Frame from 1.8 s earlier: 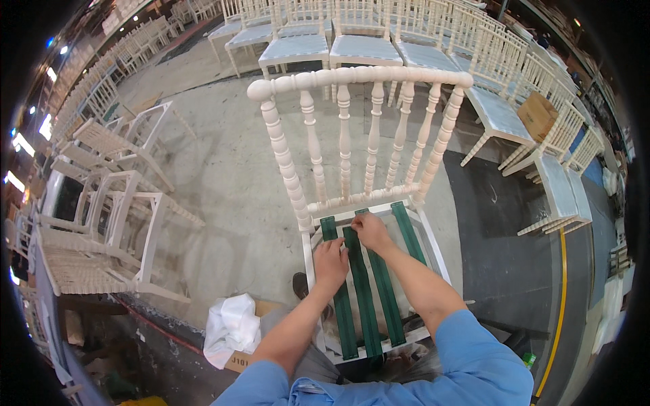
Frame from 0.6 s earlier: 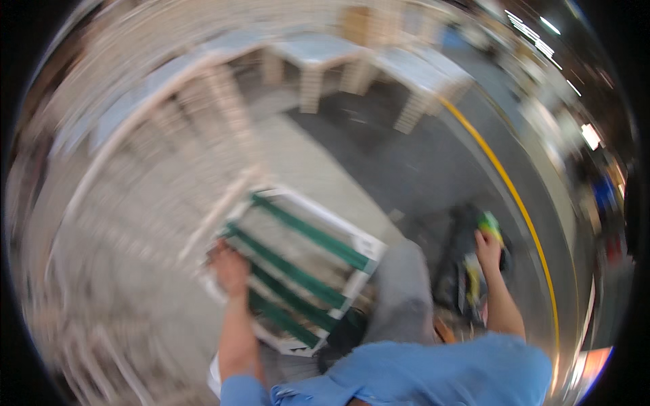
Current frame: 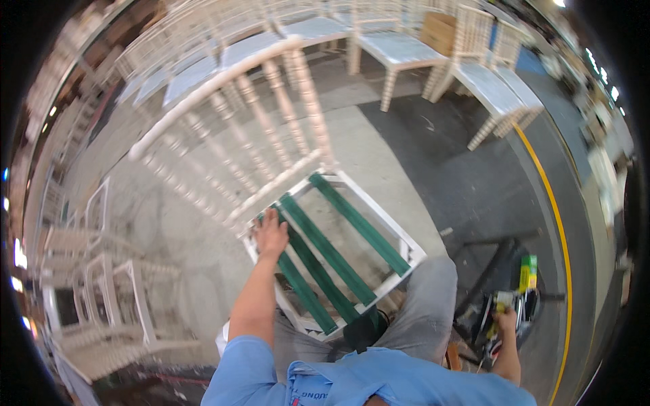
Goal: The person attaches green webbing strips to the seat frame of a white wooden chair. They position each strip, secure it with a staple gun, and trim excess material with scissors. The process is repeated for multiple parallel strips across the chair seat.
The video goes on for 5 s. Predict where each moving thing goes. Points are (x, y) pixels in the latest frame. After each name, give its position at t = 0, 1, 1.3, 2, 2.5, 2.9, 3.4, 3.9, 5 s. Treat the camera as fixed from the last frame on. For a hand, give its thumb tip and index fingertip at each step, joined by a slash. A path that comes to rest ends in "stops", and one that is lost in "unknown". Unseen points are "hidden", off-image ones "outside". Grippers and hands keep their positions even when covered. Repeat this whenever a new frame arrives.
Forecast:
yellow pneumatic staple gun: (503, 307) (282, 220) (281, 217) (281, 218) (281, 221) (283, 218) (360, 227) (499, 338) (504, 308)
long green webbing strip: (322, 277) (326, 276) (319, 272) (320, 270) (319, 270) (320, 268) (319, 270) (317, 275) (311, 259)
left hand: (286, 225)/(272, 211) (292, 227)/(279, 212) (287, 224)/(274, 208) (287, 225)/(276, 222) (278, 224)/(277, 223) (278, 223)/(277, 223) (276, 214)/(275, 216) (296, 236)/(308, 237) (345, 292)/(358, 293)
right hand: (494, 315)/(499, 306) (276, 211)/(283, 213) (273, 209)/(281, 211) (273, 212)/(282, 216) (272, 215)/(280, 218) (273, 213)/(282, 215) (338, 217)/(347, 215) (502, 314)/(500, 314) (445, 281)/(441, 275)

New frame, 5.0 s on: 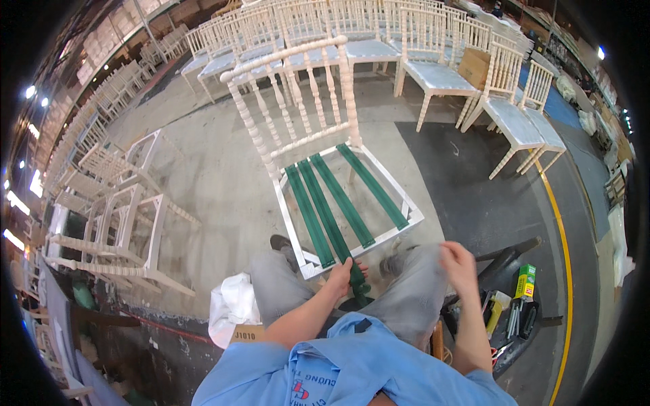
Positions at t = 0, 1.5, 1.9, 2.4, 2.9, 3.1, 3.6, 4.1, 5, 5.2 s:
yellow pneumatic staple gun: (495, 314) (495, 314) (495, 314) (495, 314) (495, 314) (495, 314) (495, 314) (495, 314) (507, 301) (472, 267)
long green webbing strip: (327, 218) (325, 208) (322, 204) (323, 223) (320, 237) (320, 243) (323, 241) (324, 221) (329, 213) (332, 211)
left hand: (349, 256)/(361, 262) (357, 264)/(356, 237) (357, 263)/(356, 236) (343, 286)/(349, 292) (337, 281)/(344, 281) (342, 275)/(348, 276) (348, 276)/(353, 276) (341, 255)/(348, 253) (344, 253)/(348, 256) (347, 252)/(350, 255)
right hand: (441, 253)/(439, 250) (358, 260)/(351, 272) (351, 248)/(337, 253) (350, 240)/(338, 244) (357, 251)/(346, 256) (360, 258)/(350, 263) (360, 256)/(351, 260) (356, 279)/(357, 288) (499, 307)/(508, 292) (464, 262)/(473, 249)

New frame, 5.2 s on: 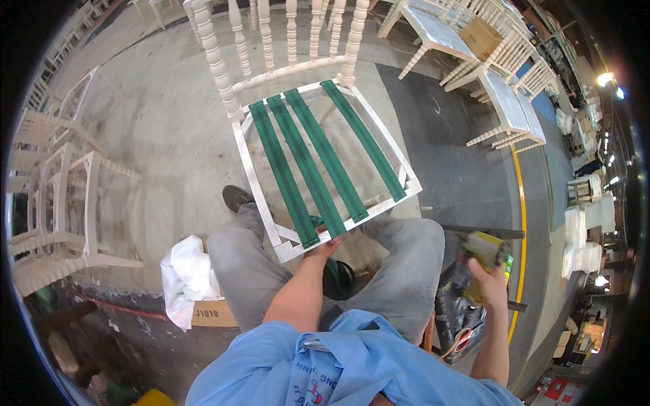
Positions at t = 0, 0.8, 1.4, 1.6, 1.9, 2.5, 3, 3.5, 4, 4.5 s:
yellow pneumatic staple gun: (478, 269) (372, 242) (372, 247) (412, 248) (430, 251) (375, 241) (365, 242) (393, 244) (487, 300) (459, 304)
left hand: (323, 218)/(327, 224) (322, 216)/(334, 219) (331, 220)/(337, 221) (340, 241)/(340, 240) (349, 262)/(356, 252) (323, 208)/(331, 209) (325, 207)/(333, 209) (326, 209)/(331, 210) (324, 237)/(327, 228) (322, 232)/(325, 221)
right hand: (470, 261)/(477, 245) (353, 243)/(361, 235) (355, 245)/(360, 238) (397, 236)/(396, 232) (420, 233)/(415, 233) (354, 232)/(361, 227) (345, 236)/(353, 225) (378, 236)/(382, 228) (498, 282)/(489, 285) (471, 318)/(470, 323)

